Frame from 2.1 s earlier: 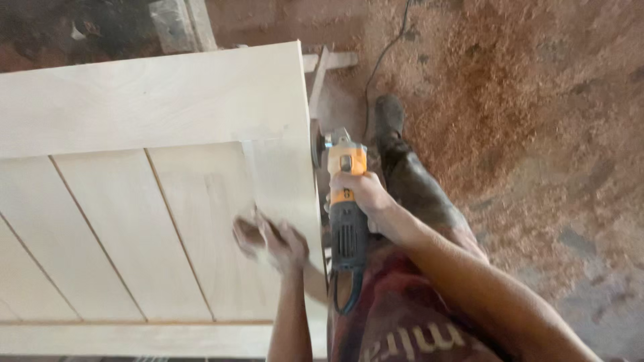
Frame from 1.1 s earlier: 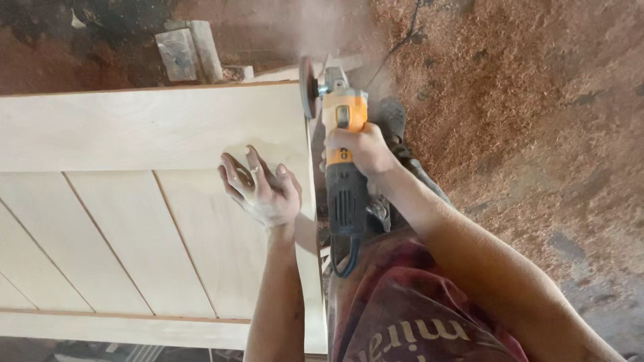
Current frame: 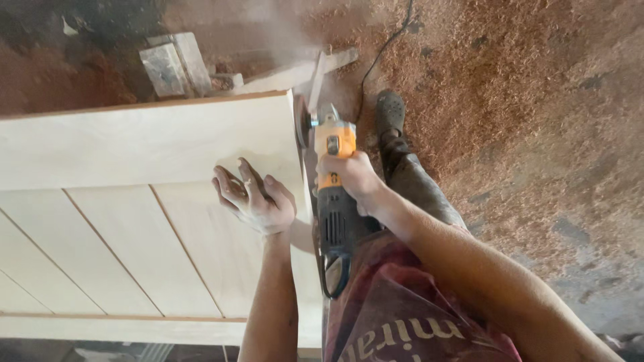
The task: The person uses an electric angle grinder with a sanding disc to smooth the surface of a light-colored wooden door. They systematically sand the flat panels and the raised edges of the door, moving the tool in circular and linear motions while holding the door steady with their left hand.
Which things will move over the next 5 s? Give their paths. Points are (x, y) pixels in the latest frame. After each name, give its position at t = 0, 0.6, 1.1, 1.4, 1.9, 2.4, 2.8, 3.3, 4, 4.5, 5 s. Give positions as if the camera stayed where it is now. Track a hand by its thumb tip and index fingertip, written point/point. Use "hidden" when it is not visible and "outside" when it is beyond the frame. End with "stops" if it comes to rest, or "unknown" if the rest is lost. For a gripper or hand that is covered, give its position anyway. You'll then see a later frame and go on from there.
orange and black angle grinder: (334, 176) (399, 169) (458, 312) (416, 332) (375, 348) (372, 333) (372, 284) (372, 135) (477, 181) (488, 98) outside
light wooden door with grooved panels: (146, 221) (146, 221) (146, 221) (146, 221) (146, 221) (146, 221) (146, 221) (146, 221) (146, 221) (146, 221) (102, 273)
left hand: (266, 177)/(241, 160) (312, 208)/(274, 197) (334, 351)/(334, 346) outside (401, 340)/(395, 330) (394, 332)/(386, 326) (396, 321)/(388, 315) (334, 271)/(321, 271) (334, 240)/(286, 242) (319, 242)/(301, 248) (295, 198)/(296, 173)
right hand: (321, 166)/(319, 166) (395, 177)/(384, 146) (456, 326)/(438, 290) (413, 344)/(407, 321) (380, 356)/(373, 343) (378, 341)/(373, 329) (369, 294)/(368, 274) (364, 155)/(363, 119) (460, 178)/(460, 157) (458, 99)/(454, 65) outside

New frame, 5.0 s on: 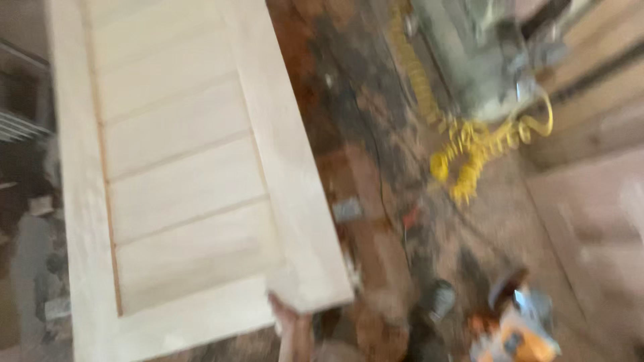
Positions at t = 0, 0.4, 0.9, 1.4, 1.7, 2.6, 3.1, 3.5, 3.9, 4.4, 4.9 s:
orange and black angle grinder: (518, 337) (561, 274) (527, 255) (482, 279) (470, 278) (433, 217) (478, 282) (452, 234) (477, 277) (454, 239) (418, 170)
light wooden door with grooved panels: (181, 151) (206, 165) (284, 257) stops
left hand: (267, 288)/(282, 279) (310, 263)/(317, 260) (341, 276)/(323, 297) (370, 209)/(340, 202) (369, 211)/(340, 203) (369, 207)/(342, 204) (363, 207)/(341, 201) (363, 210)/(341, 204) (363, 207)/(341, 200) (367, 211)/(345, 205) (354, 159)/(341, 147)
right hand: (480, 307)/(486, 292) (562, 283)/(552, 267) (517, 256)/(505, 244) (470, 273)/(455, 259) (456, 274)/(447, 268) (423, 215)/(418, 213) (460, 271)/(450, 263) (439, 233)/(434, 232) (458, 266)/(453, 266) (441, 234)/(437, 236) (408, 167)/(403, 171)

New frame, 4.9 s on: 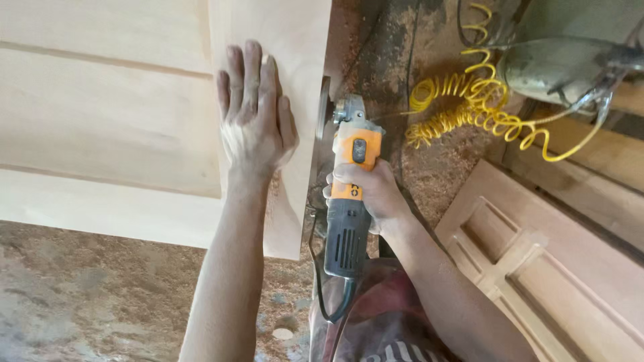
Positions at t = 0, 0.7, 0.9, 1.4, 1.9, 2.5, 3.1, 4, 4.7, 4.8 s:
orange and black angle grinder: (351, 184) (350, 168) (342, 209) (334, 222) (351, 147) (372, 36) (340, 227) (325, 286) (351, 172) (357, 160)
left hand: (278, 96)/(267, 58) (264, 91)/(258, 54) (261, 88)/(257, 52) (263, 91)/(256, 53) (264, 97)/(256, 62) (261, 90)/(255, 57) (260, 78)/(258, 47) (261, 77)/(261, 50) (263, 91)/(260, 59) (265, 93)/(262, 61)
right hand: (339, 174)/(337, 162) (333, 155)/(333, 144) (325, 196)/(326, 187) (322, 210)/(319, 204) (337, 136)/(334, 131) (356, 20)/(353, 23) (325, 219)/(325, 208) (313, 279)/(311, 273) (337, 159)/(335, 156) (344, 146)/(341, 138)

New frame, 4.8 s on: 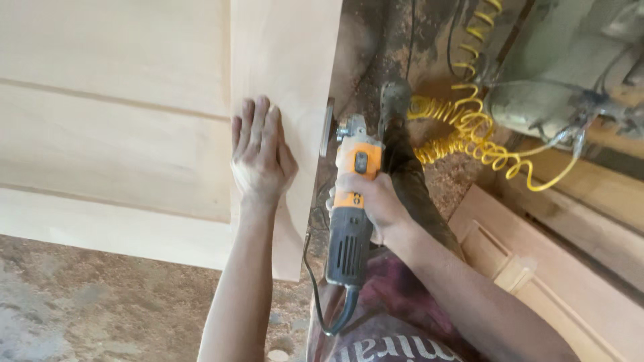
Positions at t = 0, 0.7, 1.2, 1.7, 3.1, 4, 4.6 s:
orange and black angle grinder: (353, 195) (380, 53) outside outside outside outside (380, 39)
left hand: (274, 136)/(273, 110) (272, 16)/outside (270, 24)/outside (270, 24)/outside outside outside outside
right hand: (342, 183)/(340, 175) (363, 36)/(359, 45) outside outside outside outside (362, 16)/(361, 17)

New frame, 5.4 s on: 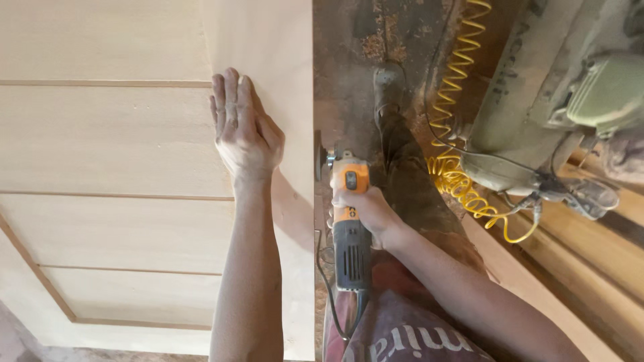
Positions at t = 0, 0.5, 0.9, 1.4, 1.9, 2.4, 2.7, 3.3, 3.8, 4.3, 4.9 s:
orange and black angle grinder: (350, 209) (358, 94) outside outside (359, 139) (365, 27) outside outside outside outside (370, 34)
left hand: (248, 109)/(243, 78) (251, 115)/(243, 84) (249, 113)/(242, 86) (250, 116)/(243, 87) (253, 114)/(245, 86) (259, 3)/outside outside outside outside (261, 153)/(237, 141) (282, 169)/(262, 158)
right hand: (335, 197)/(333, 195) (340, 80)/(339, 83) outside outside (340, 119)/(338, 127) outside/(342, 26) outside outside outside outside (401, 52)/outside

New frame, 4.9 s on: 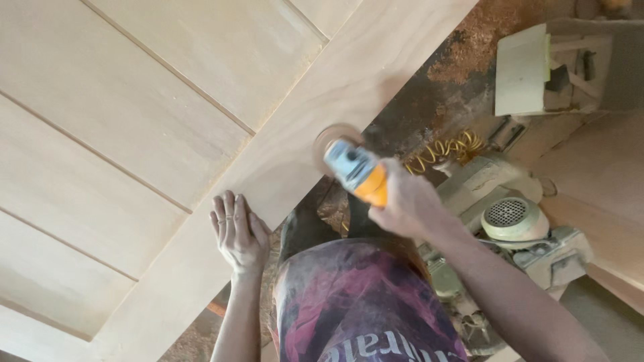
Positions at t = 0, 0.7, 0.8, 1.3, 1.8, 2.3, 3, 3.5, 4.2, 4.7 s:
orange and black angle grinder: (367, 183) (365, 189) (362, 192) (481, 111) (459, 184) (430, 169) (365, 179) (418, 118) (486, 50) (407, 136)
left hand: (249, 215)/(239, 197) (248, 216)/(239, 198) (248, 215)/(239, 198) (251, 213)/(241, 195) (350, 128)/(340, 93) (404, 16)/outside (396, 5)/outside (406, 5)/outside (400, 9)/outside (395, 9)/outside
right hand: (377, 206)/(384, 172) (375, 209)/(388, 171) (370, 216)/(380, 178) (461, 114)/(484, 91) (456, 178)/(458, 154) (431, 154)/(437, 135) (365, 165)/(367, 149) (420, 100)/(416, 89) (488, 29)/(478, 24) (408, 116)/(404, 106)

